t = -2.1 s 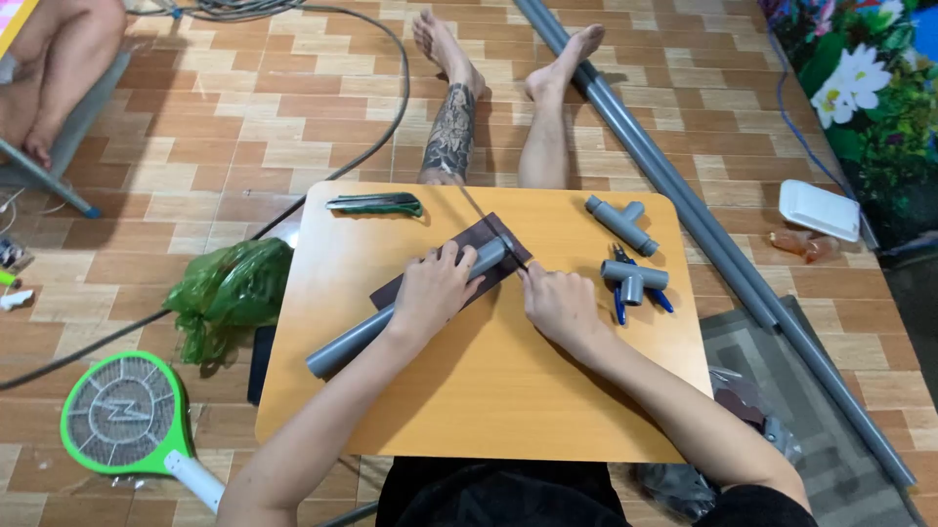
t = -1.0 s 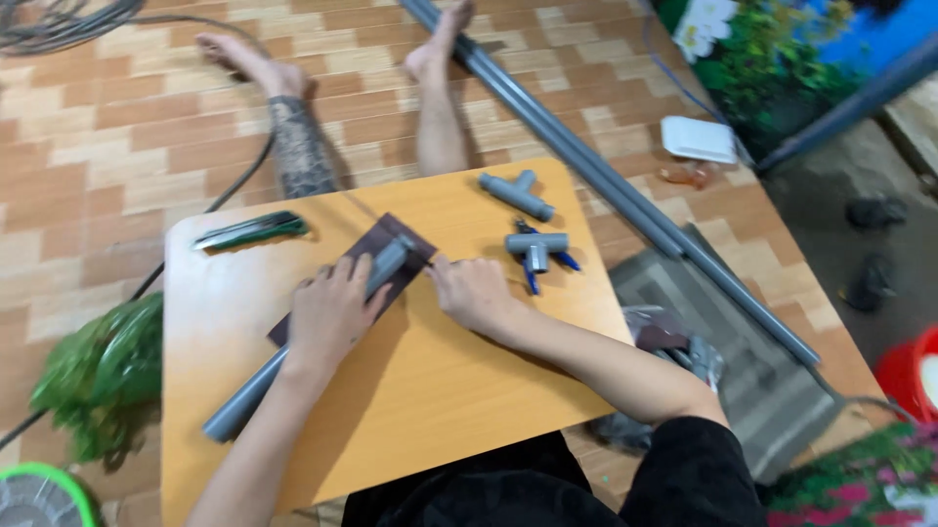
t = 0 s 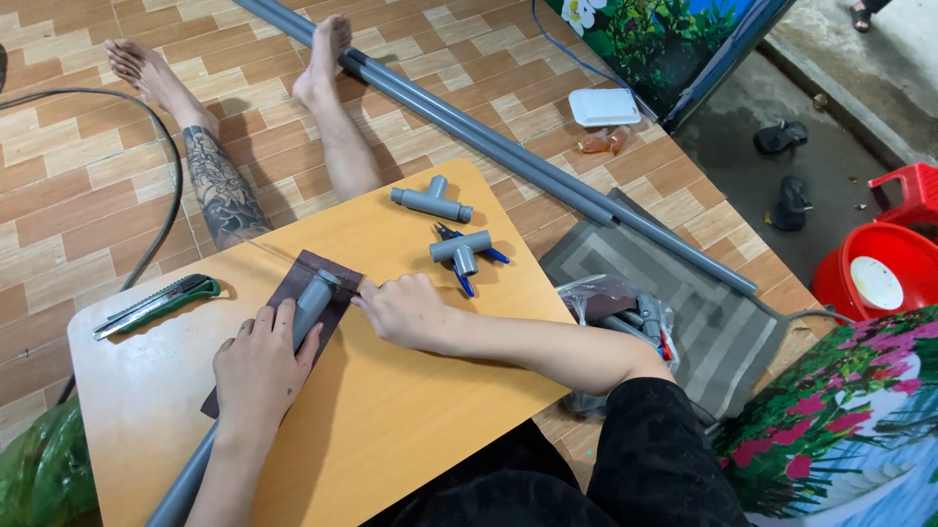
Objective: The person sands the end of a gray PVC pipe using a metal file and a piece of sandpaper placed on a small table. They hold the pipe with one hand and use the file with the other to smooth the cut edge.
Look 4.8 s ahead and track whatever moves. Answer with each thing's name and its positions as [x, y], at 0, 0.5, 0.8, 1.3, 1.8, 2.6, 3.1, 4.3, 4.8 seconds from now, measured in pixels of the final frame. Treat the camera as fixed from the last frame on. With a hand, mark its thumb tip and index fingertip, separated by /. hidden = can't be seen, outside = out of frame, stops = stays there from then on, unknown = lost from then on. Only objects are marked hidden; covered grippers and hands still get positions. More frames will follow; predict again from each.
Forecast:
short gray PVC pipe: [243, 401] [252, 396] [248, 392] [249, 392] [254, 386] [258, 376] [249, 377] [244, 381] [236, 378]
long thin metal file: [328, 281] [330, 280] [324, 279] [324, 280] [335, 282] [333, 297] [317, 297] [319, 302] [316, 295]
left hand: [319, 326]/[286, 304] [314, 326]/[283, 316] [310, 324]/[279, 320] [311, 325]/[280, 322] [320, 322]/[289, 310] [311, 324]/[279, 315] [303, 326]/[270, 318] [308, 330]/[267, 319] [297, 329]/[264, 324]
right hand: [366, 302]/[378, 298] [359, 299]/[375, 287] [356, 299]/[375, 287] [357, 299]/[374, 288] [375, 305]/[387, 307] [383, 324]/[370, 284] [373, 327]/[343, 289] [374, 335]/[345, 295] [376, 335]/[346, 292]

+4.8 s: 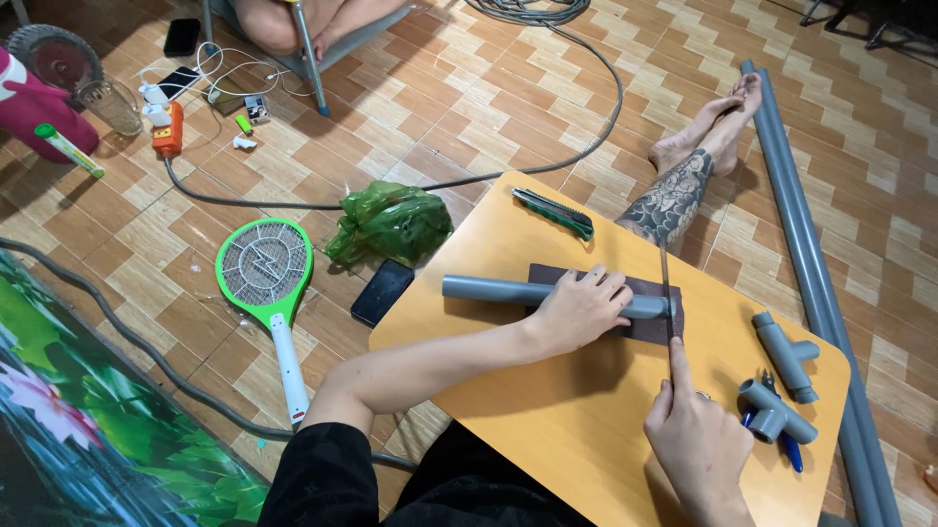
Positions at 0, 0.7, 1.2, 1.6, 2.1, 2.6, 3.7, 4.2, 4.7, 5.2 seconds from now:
right hand: [674, 386]/[691, 338] [682, 400]/[694, 412] [678, 387]/[689, 404] [681, 395]/[688, 415] stops

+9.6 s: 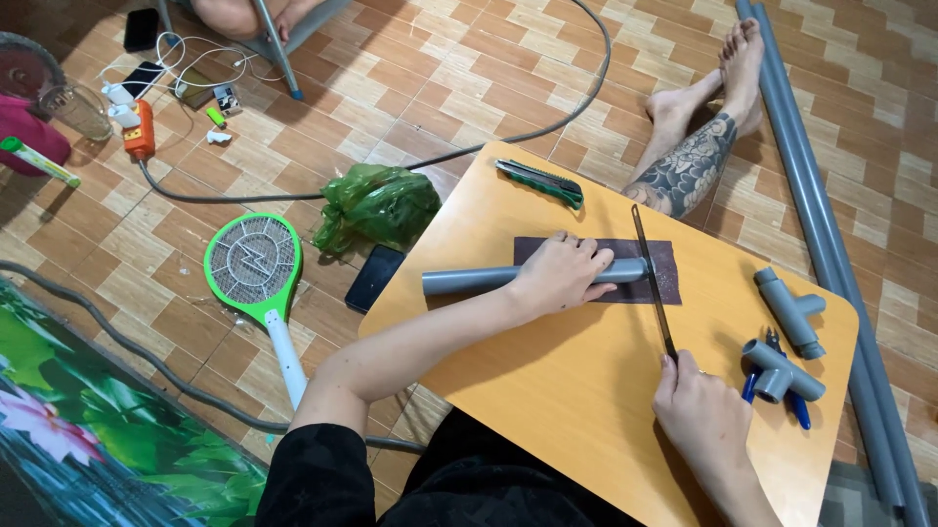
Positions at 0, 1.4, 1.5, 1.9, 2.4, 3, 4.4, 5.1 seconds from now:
right hand: [674, 361]/[684, 384] [676, 372]/[690, 404] [673, 363]/[686, 392] [661, 353]/[680, 378] [658, 351]/[676, 372] [666, 352]/[678, 376] stops

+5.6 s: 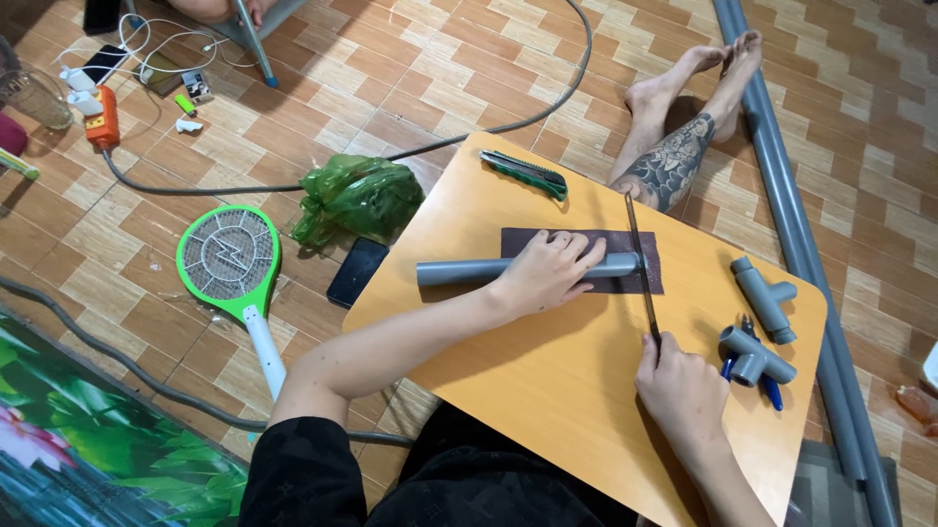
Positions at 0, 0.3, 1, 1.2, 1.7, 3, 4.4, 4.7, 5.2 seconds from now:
long thin metal file: [645, 275] [645, 281] [660, 302] [662, 302] [662, 302] [636, 289] [634, 305] stops
left hand: [588, 281]/[598, 236] [584, 280]/[591, 241] [587, 282]/[596, 241] [584, 282]/[595, 242] [589, 276]/[584, 247] [587, 273]/[589, 243] [586, 278]/[576, 250] stops
right hand: [653, 337]/[667, 358] [656, 341]/[673, 369] [685, 321]/[678, 310] [640, 345]/[663, 393] outside [643, 348]/[643, 299] [641, 357]/[640, 303] [636, 358]/[637, 303] [629, 357]/[643, 302]

